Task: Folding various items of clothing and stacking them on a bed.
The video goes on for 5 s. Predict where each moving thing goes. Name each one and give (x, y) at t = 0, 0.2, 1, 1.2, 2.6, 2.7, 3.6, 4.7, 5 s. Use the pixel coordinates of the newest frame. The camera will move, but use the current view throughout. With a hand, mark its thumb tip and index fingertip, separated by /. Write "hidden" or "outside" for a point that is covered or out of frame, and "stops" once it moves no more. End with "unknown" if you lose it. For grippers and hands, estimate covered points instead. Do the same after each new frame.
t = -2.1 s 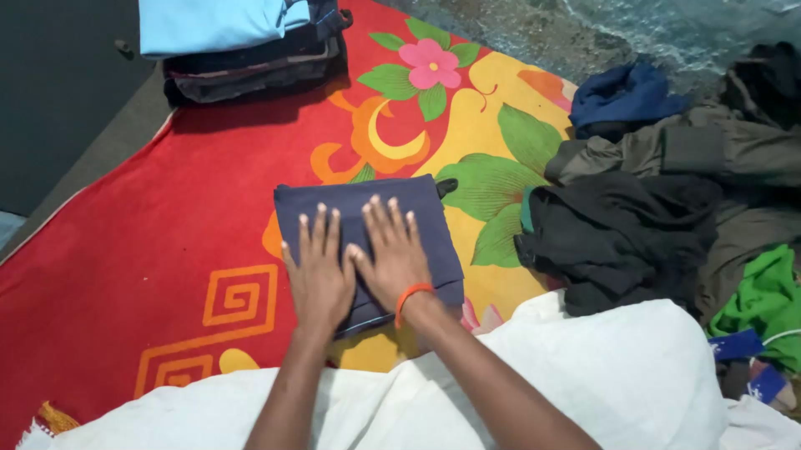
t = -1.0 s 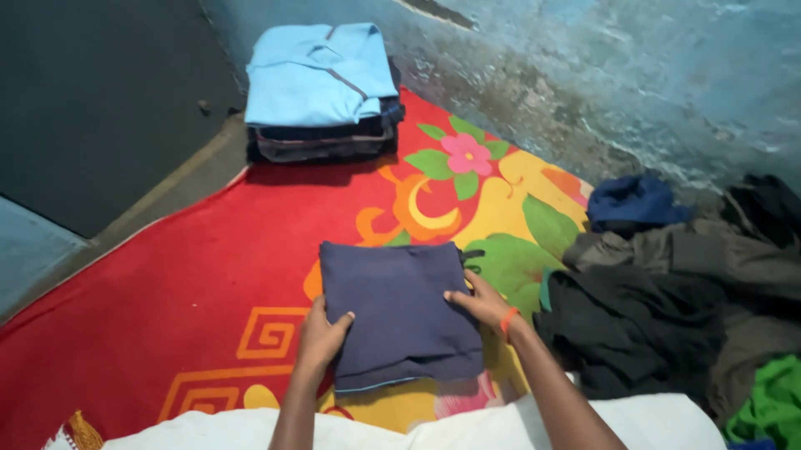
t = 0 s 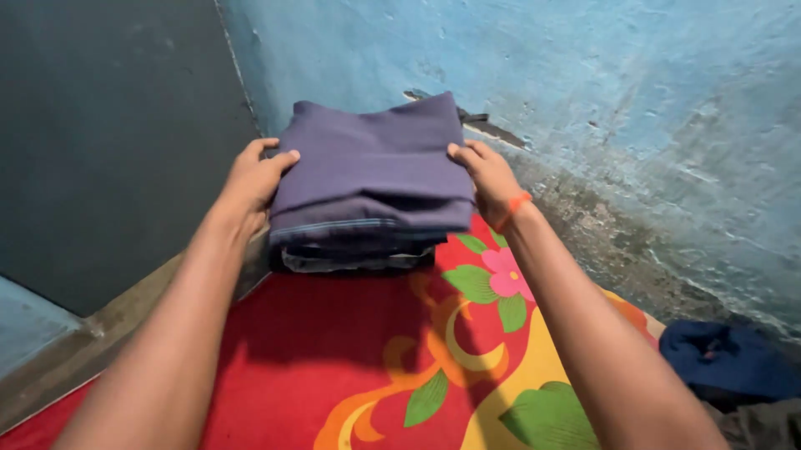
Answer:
left hand: (296, 154)/(284, 140) (311, 195)/(289, 181) (348, 185)/(335, 154) (357, 196)/(341, 167) outside outside outside outside (294, 410)/(305, 384)
right hand: (454, 151)/(445, 147) (430, 174)/(437, 185) (367, 192)/(383, 163) (362, 207)/(372, 177) outside outside outside outside (625, 434)/(616, 413)

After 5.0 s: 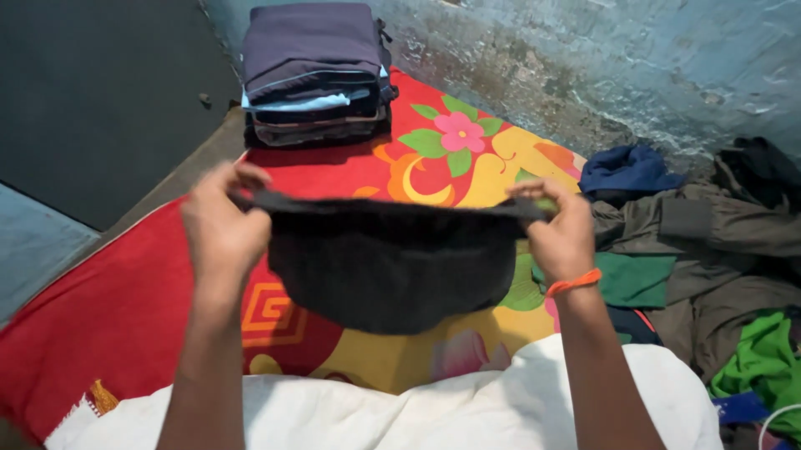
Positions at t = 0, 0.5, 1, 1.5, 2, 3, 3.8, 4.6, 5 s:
black shorts with red trim: (392, 260) (401, 284) (402, 293) (401, 296) (406, 296) (394, 252) (397, 108) (387, 214) (384, 224)
left hand: (257, 202)/(262, 182) (316, 352)/(330, 320) (353, 341)/(349, 327) (410, 381)/(408, 353) (349, 365)/(367, 322) (303, 226)/(281, 219) (297, 106)/(292, 97) (341, 306)/(346, 278) (334, 310)/(346, 289)
right hand: (521, 211)/(512, 193) (512, 340)/(506, 315) (467, 327)/(476, 324) (469, 318)/(480, 321) (475, 329)/(483, 321) (509, 243)/(507, 232) (514, 118)/(520, 109) (464, 295)/(463, 274) (477, 298)/(471, 276)

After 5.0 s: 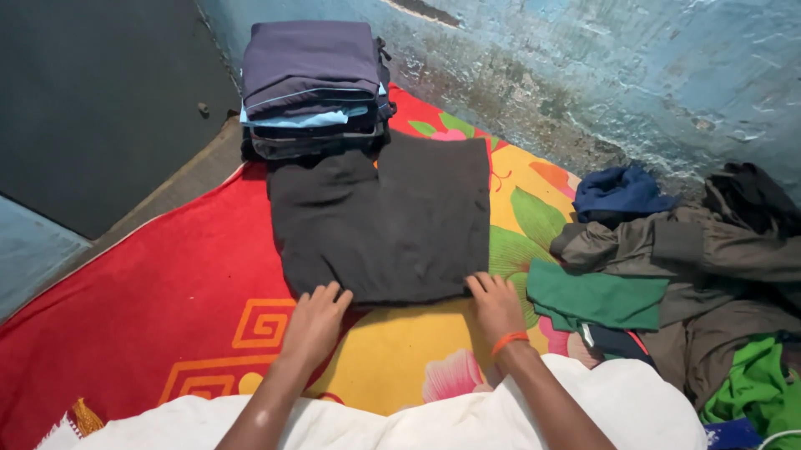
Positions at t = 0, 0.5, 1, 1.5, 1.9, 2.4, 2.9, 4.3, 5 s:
black shorts with red trim: (382, 225) (389, 269) (385, 276) (383, 272) (381, 278) (386, 262) (386, 262) (392, 262) (389, 270)
left hand: (331, 311)/(343, 291) (350, 388)/(370, 352) (283, 217)/(284, 203) (274, 218)/(270, 208) (257, 213)/(248, 207) (326, 232)/(312, 210) (391, 296)/(375, 262) (405, 356)/(414, 324) (375, 375)/(386, 327)
right hand: (474, 301)/(469, 279) (482, 352)/(479, 329) (375, 251)/(382, 240) (353, 178)/(348, 178) (357, 177)/(358, 164) (357, 259)/(370, 229) (431, 293)/(449, 261) (489, 308)/(517, 306) (489, 327)/(515, 317)

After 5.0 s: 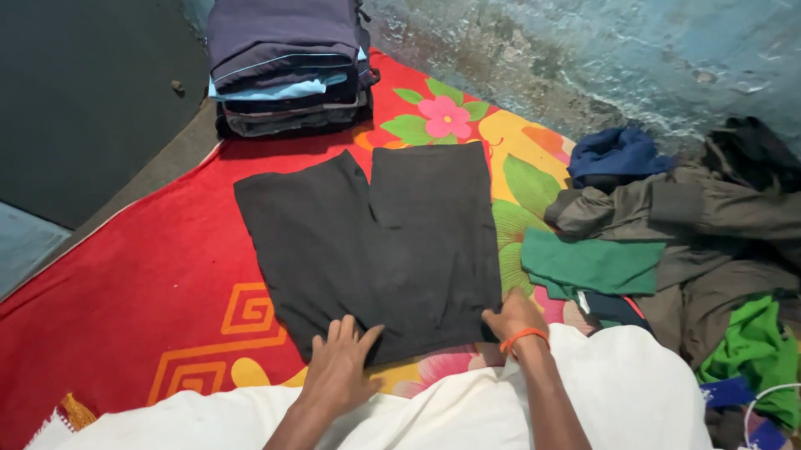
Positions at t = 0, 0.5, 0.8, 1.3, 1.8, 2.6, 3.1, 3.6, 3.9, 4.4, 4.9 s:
left hand: (367, 367)/(376, 317) (378, 288)/(364, 248) (384, 291)/(366, 248) (382, 290)/(365, 247) (351, 286)/(341, 256) (328, 207)/(322, 174) (351, 270)/(337, 236) (353, 272)/(337, 236) (389, 275)/(379, 235) (415, 283)/(405, 241) (414, 282)/(405, 237)
right hand: (484, 309)/(510, 296) (414, 264)/(432, 227) (396, 238)/(407, 201) (399, 198)/(409, 164) (344, 272)/(347, 236) (348, 276)/(355, 233) (356, 269)/(357, 233) (442, 264)/(462, 229) (424, 272)/(445, 237) (403, 225)/(408, 191) (445, 180)/(464, 150)

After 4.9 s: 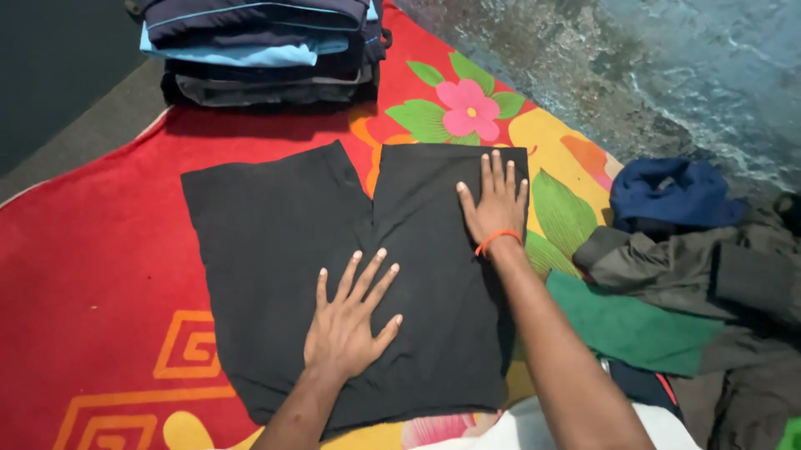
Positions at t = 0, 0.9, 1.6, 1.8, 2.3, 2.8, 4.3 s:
black shorts with red trim: (363, 281) (363, 281) (363, 281) (371, 279) (372, 275) (371, 280) (336, 271)
left hand: (400, 321)/(397, 264) (364, 337)/(367, 298) (351, 377)/(333, 346) (362, 435)/(369, 394) (379, 404)/(371, 380) (365, 400)/(379, 370) (326, 354)/(343, 316)
right hand: (455, 190)/(483, 154) (385, 337)/(399, 296) (390, 380)/(393, 358) (413, 421)/(411, 389) (407, 388)/(410, 374) (421, 386)/(423, 366) (340, 340)/(370, 315)

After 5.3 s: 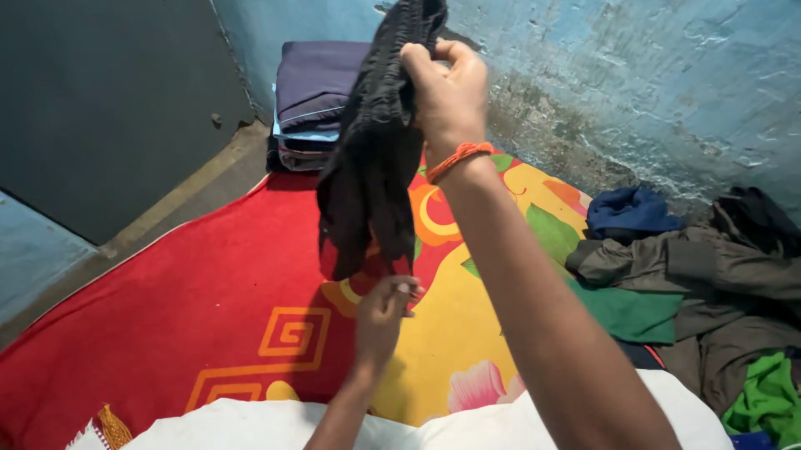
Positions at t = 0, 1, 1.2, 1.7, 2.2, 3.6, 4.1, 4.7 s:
black shorts with red trim: (373, 144) (393, 261) (394, 268) (388, 274) (392, 268) stops
left hand: (404, 286)/(414, 283) (252, 295)/(295, 257) (259, 278)/(304, 273) (294, 292)/(285, 286) (384, 279)/(371, 244) (382, 286)/(369, 251) stops
right hand: (406, 48)/(410, 49) (498, 233)/(494, 231) (492, 253)/(492, 267) (480, 276)/(497, 269) (388, 282)/(402, 248) (399, 270)/(420, 238) (391, 280)/(409, 244) (409, 269)/(429, 236)

